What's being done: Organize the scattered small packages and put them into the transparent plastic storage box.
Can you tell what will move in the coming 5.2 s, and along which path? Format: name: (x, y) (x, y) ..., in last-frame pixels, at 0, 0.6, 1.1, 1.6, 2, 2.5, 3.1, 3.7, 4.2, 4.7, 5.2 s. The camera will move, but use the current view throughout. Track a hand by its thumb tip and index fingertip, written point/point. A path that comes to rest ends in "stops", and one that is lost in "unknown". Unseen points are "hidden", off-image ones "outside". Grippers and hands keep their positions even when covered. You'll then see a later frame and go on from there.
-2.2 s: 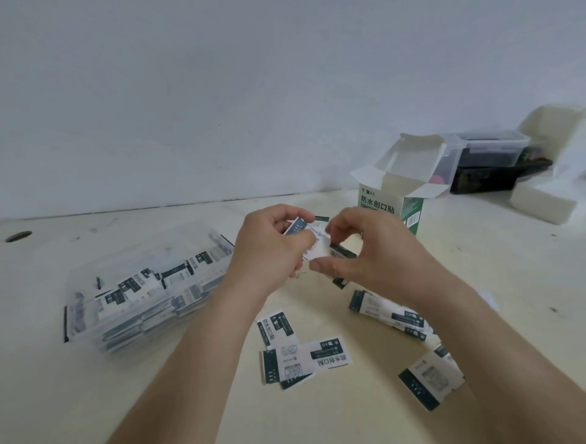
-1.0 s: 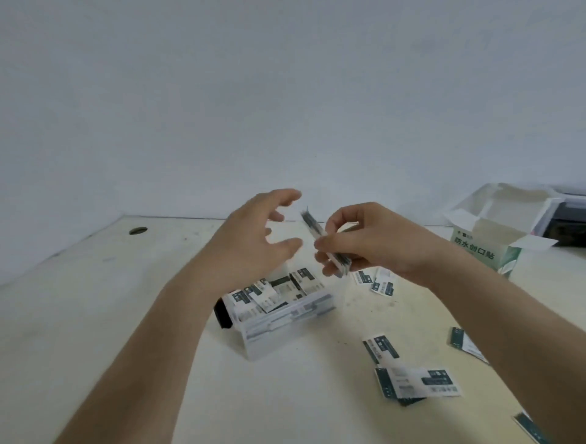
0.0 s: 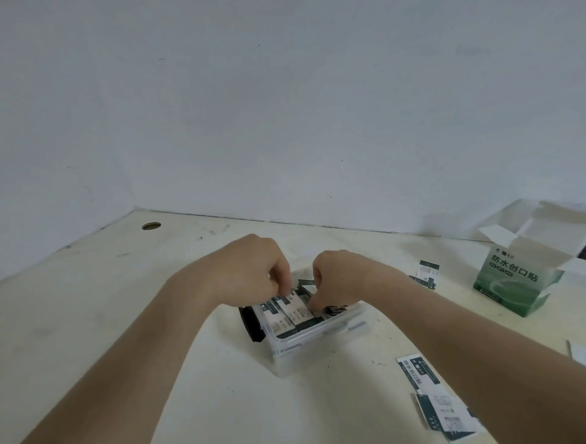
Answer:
thick stack of bandage packets: (519, 382) (519, 382) (519, 382) (519, 382) (523, 359) (467, 349) (469, 352) (473, 356) (480, 339) (503, 326) (504, 327)
left hand: (271, 279)/(290, 293) (265, 290)/(291, 308) (295, 268)/(325, 278) outside/(570, 395) (584, 432)/(585, 404) (489, 360)/(475, 327) (479, 359)/(489, 344) (471, 350)/(494, 327) (477, 326)/(498, 297) (436, 336)/(437, 312) (508, 302)/(517, 301)
right hand: (309, 305)/(320, 287) (309, 294)/(315, 287) (351, 248)/(334, 249) (523, 352)/(505, 315) (581, 390)/(545, 346) (504, 369)/(480, 325) (497, 367)/(478, 336) (499, 373)/(496, 344) (493, 351)/(521, 358) (506, 309)/(489, 317) (530, 277)/(480, 313)

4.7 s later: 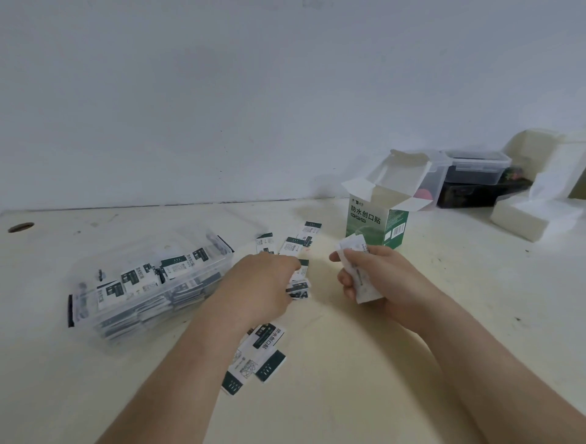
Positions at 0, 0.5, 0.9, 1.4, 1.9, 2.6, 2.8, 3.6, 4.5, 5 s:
thick stack of bandage packets: (360, 268) (352, 269) (362, 259) (366, 261) (344, 287) (361, 267) (359, 268) (348, 270) (301, 269) (303, 273)
left hand: (288, 288)/(297, 266) (329, 244)/(337, 241) (319, 259)/(321, 237) (308, 277)/(307, 285) (320, 249)/(326, 250) (294, 296)/(300, 292) (294, 289)/(303, 284) (314, 270)/(323, 257) (296, 283)/(302, 232) (293, 255)/(293, 232)
right hand: (344, 251)/(332, 262) (341, 217)/(318, 259) (348, 232)/(332, 240) (341, 249)/(340, 249) (310, 273)/(307, 289) (333, 256)/(332, 258) (331, 257)/(331, 259) (332, 240)/(314, 249) (285, 253)/(292, 263) (305, 252)/(290, 264)

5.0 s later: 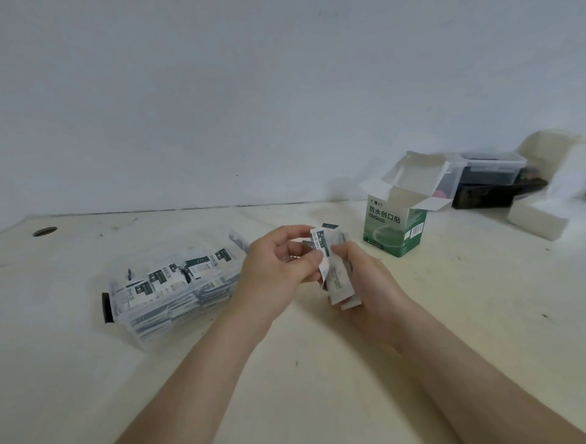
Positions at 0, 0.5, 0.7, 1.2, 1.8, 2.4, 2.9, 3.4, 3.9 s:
thick stack of bandage packets: (337, 267) (330, 273) (333, 280) (340, 286) (311, 265) (266, 242) (215, 228) (194, 254) (189, 274)
left hand: (319, 254)/(319, 231) (314, 256)/(316, 226) (288, 251)/(300, 223) (362, 331)/(356, 223) (321, 239)/(326, 244) (237, 218)/(250, 242) (179, 242)/(193, 242) (169, 253)/(190, 259) (158, 272)/(182, 282)
right hand: (329, 251)/(315, 262) (318, 237)/(302, 270) (316, 241)/(297, 270) (310, 262)/(312, 279) (303, 292)/(300, 263) (255, 249)/(266, 245) (220, 224)/(216, 222) (193, 254)/(194, 247) (187, 289)/(191, 260)

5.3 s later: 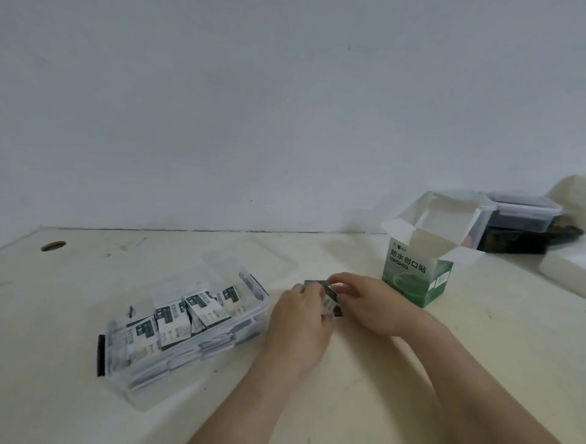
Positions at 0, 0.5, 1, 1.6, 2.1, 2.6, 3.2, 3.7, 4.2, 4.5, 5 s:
thin stack of bandage packets: (326, 298) (336, 304) (340, 306) (347, 310) (342, 313) (337, 284) (231, 281) (238, 288) (223, 270) (227, 279) (226, 304)
left hand: (328, 306)/(325, 286) (326, 312)/(333, 274) (336, 321)/(339, 277) (330, 303)/(346, 290) (319, 317)/(340, 301) (313, 273)/(337, 256) (190, 306)/(219, 308) (175, 308)/(234, 309) (209, 257)/(206, 251) (209, 271)/(212, 268) (209, 310)/(217, 299)
right hand: (339, 294)/(324, 281) (326, 321)/(322, 281) (330, 324)/(320, 283) (355, 301)/(357, 293) (348, 316)/(347, 306) (345, 281)/(343, 277) (249, 267)/(236, 270) (254, 275)/(240, 278) (236, 269)/(233, 271) (230, 291)/(230, 277) (247, 285)/(232, 289)

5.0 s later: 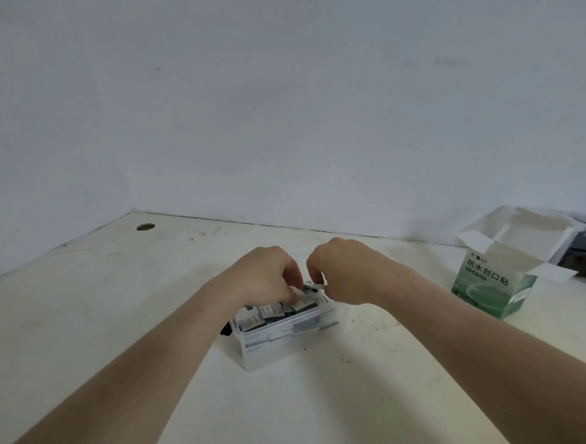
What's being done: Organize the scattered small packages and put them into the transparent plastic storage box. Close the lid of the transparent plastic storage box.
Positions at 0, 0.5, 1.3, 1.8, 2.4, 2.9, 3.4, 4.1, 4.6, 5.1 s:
clear plastic storage box: (284, 328) (284, 328) (317, 331) (327, 330) stops
clear plastic lid: (323, 258) (323, 258) (323, 258) (323, 258) (318, 252) (314, 198) (328, 272) (331, 299) stops
thin stack of bandage packets: (313, 292) (315, 294) (363, 314) (363, 314) (363, 314) (363, 314) (363, 314) hidden hidden hidden
left hand: (298, 296)/(303, 287) (290, 292)/(307, 292) (285, 274)/(301, 270) (274, 263)/(287, 262) (290, 272)/(300, 256) (277, 213)/(269, 183) (271, 261)/(284, 280) (278, 290)/(292, 305) (278, 287)/(283, 282) (285, 298)/(280, 291)
right hand: (333, 277)/(318, 280) (322, 292)/(307, 287) (371, 275)/(365, 281) (363, 258)/(356, 251) (344, 258)/(341, 251) (391, 205)/(384, 205) (393, 267)/(384, 266) (392, 298)/(382, 289) (383, 292)/(382, 298) (383, 296)/(382, 303)

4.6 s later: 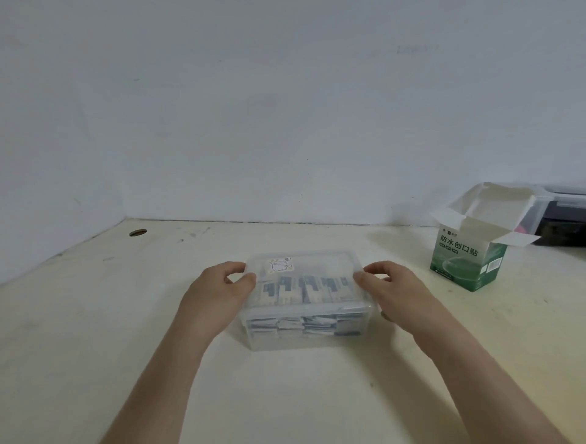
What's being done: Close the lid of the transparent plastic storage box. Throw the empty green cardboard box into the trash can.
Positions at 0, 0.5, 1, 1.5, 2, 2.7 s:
clear plastic storage box: (307, 311) (307, 311) (307, 311) (303, 300) (289, 290) (289, 290)
clear plastic lid: (305, 280) (303, 281) (300, 280) (303, 274) (294, 267) (294, 267)
green cardboard box: (469, 254) (469, 254) (469, 254) (469, 254) (450, 245) outside
left hand: (254, 273)/(259, 268) (260, 282)/(257, 278) (246, 271)/(244, 285) (323, 285)/(312, 277) (422, 263)/(412, 248) (571, 336)/(577, 298)
right hand: (353, 270)/(355, 277) (354, 273)/(354, 281) (359, 274)/(355, 287) (371, 257)/(377, 239) (463, 262)/(454, 263) outside

